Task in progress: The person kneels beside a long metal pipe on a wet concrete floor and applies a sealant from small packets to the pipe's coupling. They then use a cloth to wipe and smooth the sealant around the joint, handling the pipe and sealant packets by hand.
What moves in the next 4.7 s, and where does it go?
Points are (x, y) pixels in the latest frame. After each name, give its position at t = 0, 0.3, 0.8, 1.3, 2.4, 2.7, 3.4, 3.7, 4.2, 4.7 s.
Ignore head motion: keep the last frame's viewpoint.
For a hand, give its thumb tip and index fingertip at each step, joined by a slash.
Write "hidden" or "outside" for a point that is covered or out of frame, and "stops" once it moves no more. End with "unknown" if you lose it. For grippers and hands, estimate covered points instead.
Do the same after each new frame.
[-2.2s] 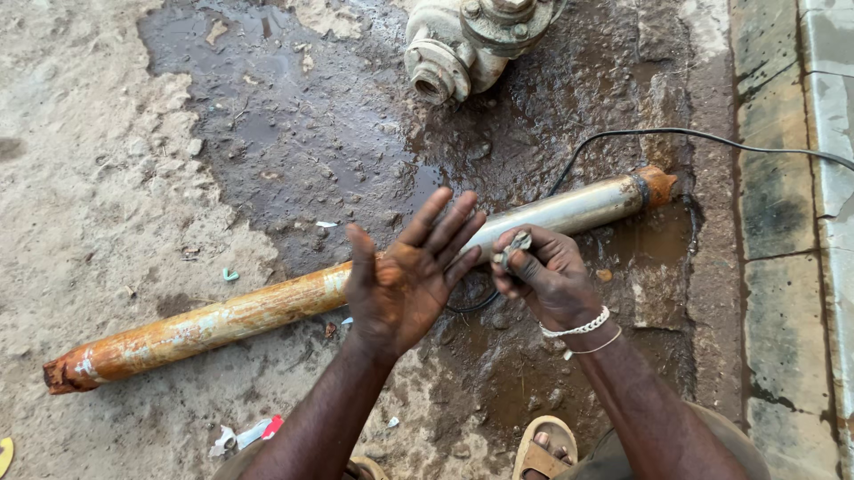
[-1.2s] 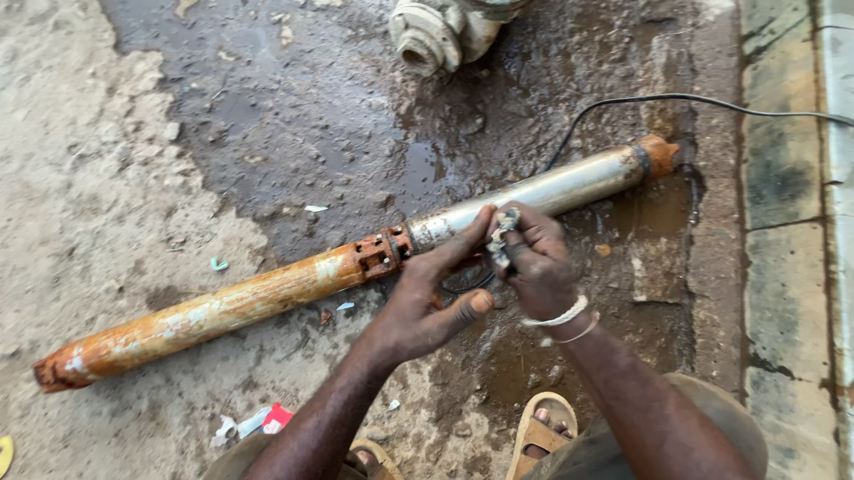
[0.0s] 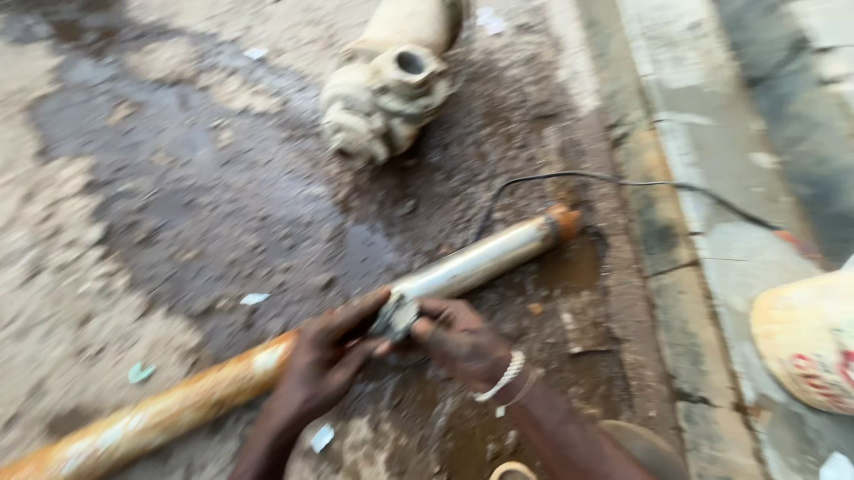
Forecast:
lump of grey sealant putty: (396, 317) (405, 310) (411, 327) (369, 314) (424, 328) (440, 332) (424, 331) (451, 321) (427, 336) (444, 323)
left hand: (386, 346)/(384, 292) (416, 368)/(398, 295) (393, 367)/(409, 305) (353, 312)/(362, 309) (373, 318)/(411, 324) (434, 372)/(407, 307) (363, 334)/(408, 302) (426, 377)/(426, 318) (364, 336)/(408, 304) (423, 364)/(415, 308)
right hand: (422, 328)/(396, 319) (395, 322)/(382, 317) (448, 289)/(384, 319) (395, 362)/(387, 298) (394, 360)/(397, 325) (436, 335)/(421, 325) (445, 336)/(421, 313) (449, 310)/(441, 320) (446, 328)/(422, 312) (452, 310)/(441, 316)

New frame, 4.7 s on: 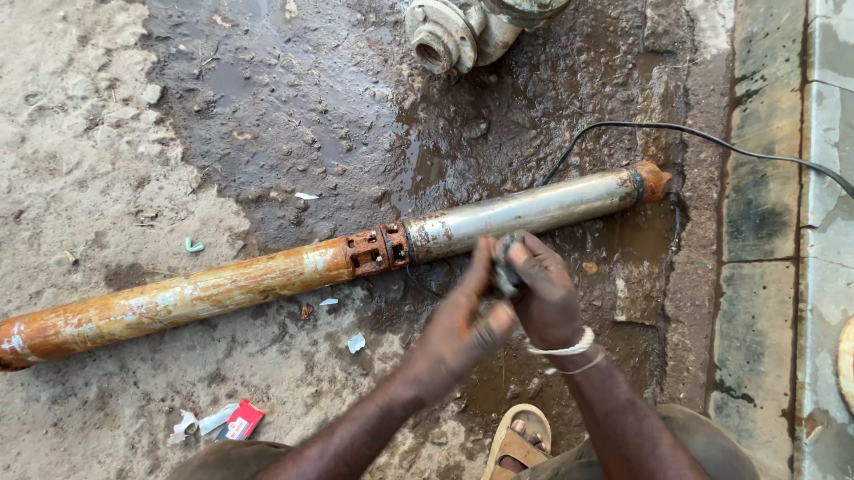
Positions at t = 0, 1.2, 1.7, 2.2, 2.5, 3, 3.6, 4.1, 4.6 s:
lump of grey sealant putty: (507, 264) (508, 254) (522, 261) (506, 268) (510, 267) (501, 268) (502, 274) (489, 267) (521, 278)
left hand: (496, 304)/(473, 241) (462, 253)/(486, 237) (484, 292)/(498, 243) (462, 246)/(490, 244) (536, 339)/(496, 252) (493, 318)/(506, 237) (495, 332)/(500, 227) (496, 328)/(484, 217) (514, 351)/(505, 246)
right hand: (515, 252)/(498, 256) (499, 278)/(491, 251) (553, 242)/(514, 255) (515, 273)/(497, 259) (515, 248)/(499, 267) (515, 272)/(493, 259) (535, 252)/(494, 260) (509, 271)/(489, 242) (539, 248)/(514, 283)

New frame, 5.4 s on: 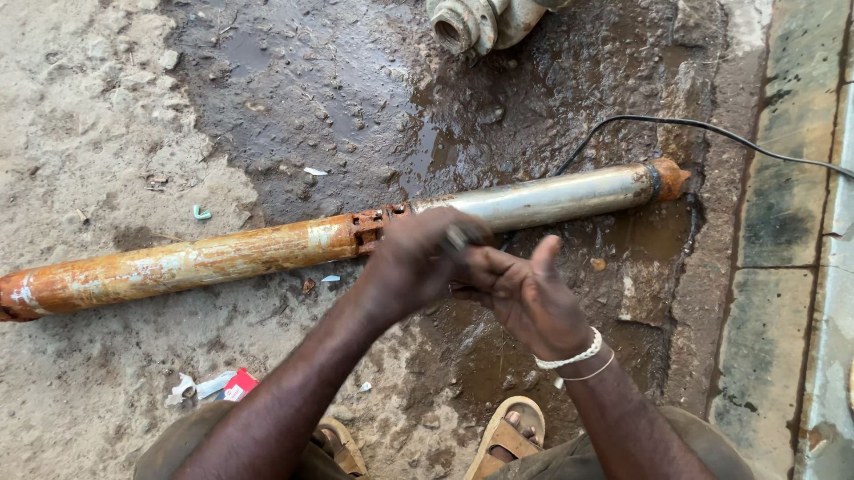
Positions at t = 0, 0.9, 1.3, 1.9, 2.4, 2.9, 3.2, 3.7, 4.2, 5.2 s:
lump of grey sealant putty: (458, 239) (446, 236) (460, 246) (457, 257) (461, 268) (453, 266) (449, 265) (461, 240) (478, 252) (527, 244)
left hand: (476, 240)/(482, 234) (452, 236)/(459, 237) (448, 220)/(466, 261) (447, 236)/(466, 246) (429, 224)/(465, 265) (493, 266)/(470, 268) (445, 268)/(436, 239) (426, 238)/(433, 212) (454, 278)/(459, 234) (496, 286)/(501, 226)
right hand: (558, 238)/(459, 249) (526, 271)/(474, 209) (465, 297)/(460, 221) (488, 287)/(482, 246) (441, 308)/(452, 235) (484, 265)/(482, 232) (459, 262)/(459, 258) (498, 263)/(469, 242) (498, 232)/(482, 227) (546, 221)/(519, 237)

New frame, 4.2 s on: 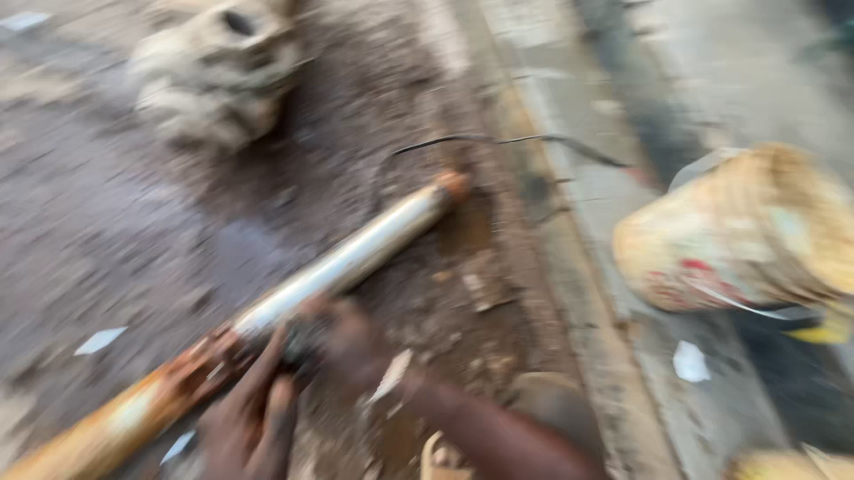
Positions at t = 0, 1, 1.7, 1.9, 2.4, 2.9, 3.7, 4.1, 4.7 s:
lump of grey sealant putty: (303, 341) (343, 311) (320, 325) (336, 328) (306, 333) (329, 346) (313, 345) (303, 351) (324, 334)
left hand: (283, 382)/(279, 334) (292, 380)/(311, 309) (329, 370)/(301, 303) (340, 353)/(319, 314) (307, 360)/(290, 313) (340, 366)/(318, 343) (287, 348)/(297, 343) (285, 344)/(301, 344) (315, 336)/(333, 345)
right hand: (312, 314)/(302, 315) (346, 285)/(336, 307) (343, 329)/(319, 310) (337, 321)/(329, 319) (350, 306)/(307, 330) (320, 315)/(319, 335) (329, 327)/(319, 360) (303, 371)/(281, 321) (316, 328)/(307, 320)

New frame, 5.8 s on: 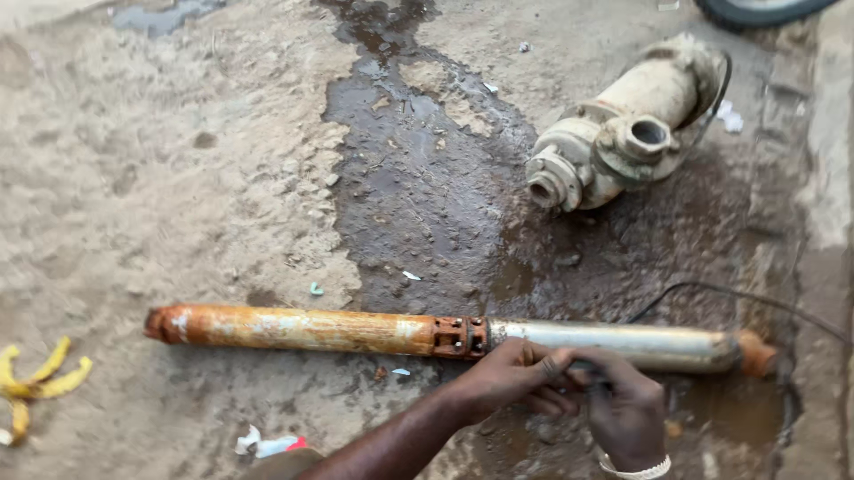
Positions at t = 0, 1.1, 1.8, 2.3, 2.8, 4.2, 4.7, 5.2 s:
lump of grey sealant putty: (587, 372) (591, 362) (601, 353) (594, 367) (564, 378) (570, 352) (564, 373) (587, 373)
left hand: (568, 348)/(586, 378) (585, 406)/(579, 337) (580, 394)/(591, 330) (595, 407)/(585, 334) (567, 349)/(561, 360) (548, 355)/(555, 343) (551, 383)/(567, 355) (571, 383)/(587, 343)
right hand: (590, 370)/(583, 348) (601, 372)/(592, 353) (601, 359)/(592, 329) (625, 354)/(587, 364) (594, 372)/(548, 374) (600, 387)/(549, 362) (577, 386)/(582, 363) (587, 377)/(573, 369)

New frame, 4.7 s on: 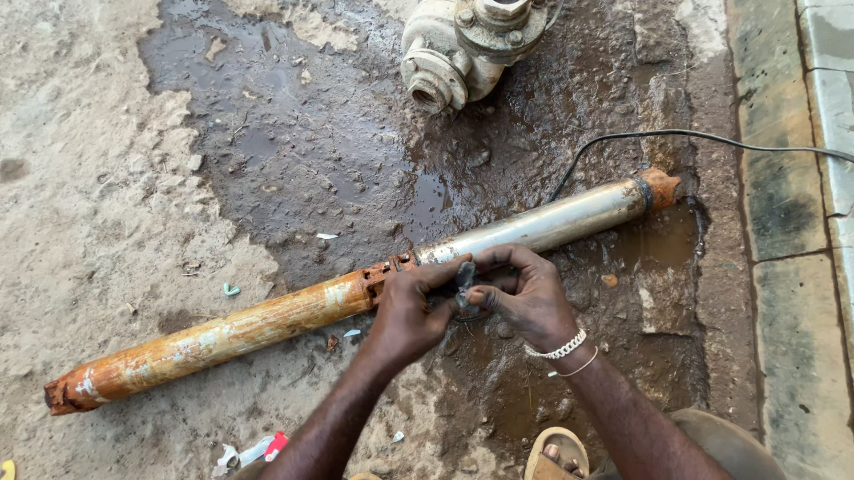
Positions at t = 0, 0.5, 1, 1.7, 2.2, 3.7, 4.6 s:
lump of grey sealant putty: (463, 283) (483, 275) (475, 274) (482, 273) (483, 274) (493, 279) (517, 277)
left hand: (455, 297)/(462, 264) (471, 291)/(474, 246) (477, 292)/(451, 224) (437, 273)/(452, 228) (449, 278)/(461, 240) (486, 328)/(465, 267) (498, 351)/(473, 250)
right hand: (476, 292)/(478, 266) (483, 279)/(472, 274) (497, 266)/(484, 260) (481, 275)/(470, 255) (502, 263)/(478, 270) (500, 257)/(492, 276) (522, 248)/(507, 264)

